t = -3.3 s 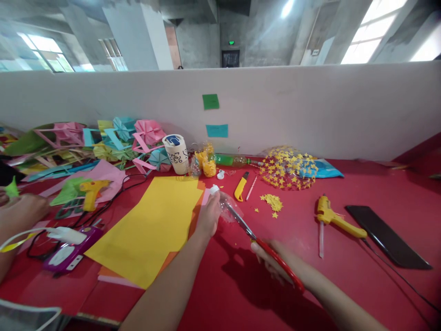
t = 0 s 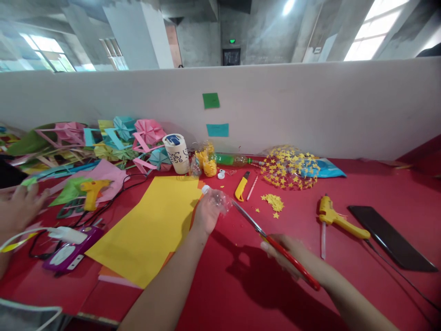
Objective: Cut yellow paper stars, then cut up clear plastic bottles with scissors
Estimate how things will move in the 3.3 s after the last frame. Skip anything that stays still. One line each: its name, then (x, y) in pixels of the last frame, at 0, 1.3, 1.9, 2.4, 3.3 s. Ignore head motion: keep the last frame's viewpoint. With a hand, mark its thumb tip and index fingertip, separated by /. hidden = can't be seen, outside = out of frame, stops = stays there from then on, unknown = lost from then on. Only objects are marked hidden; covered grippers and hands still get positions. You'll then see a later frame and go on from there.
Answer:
red-handled scissors: (271, 241) (265, 245) (265, 244) stops
clear plastic bottle top with white cap: (216, 199) (219, 200) (219, 200) (220, 201) (226, 203)
left hand: (211, 189)/(216, 192) (215, 190)/(221, 193) (216, 191)/(221, 194) (216, 190)/(218, 193) (222, 194)/(222, 195)
right hand: (258, 243)/(274, 258) (252, 244)/(264, 263) stops

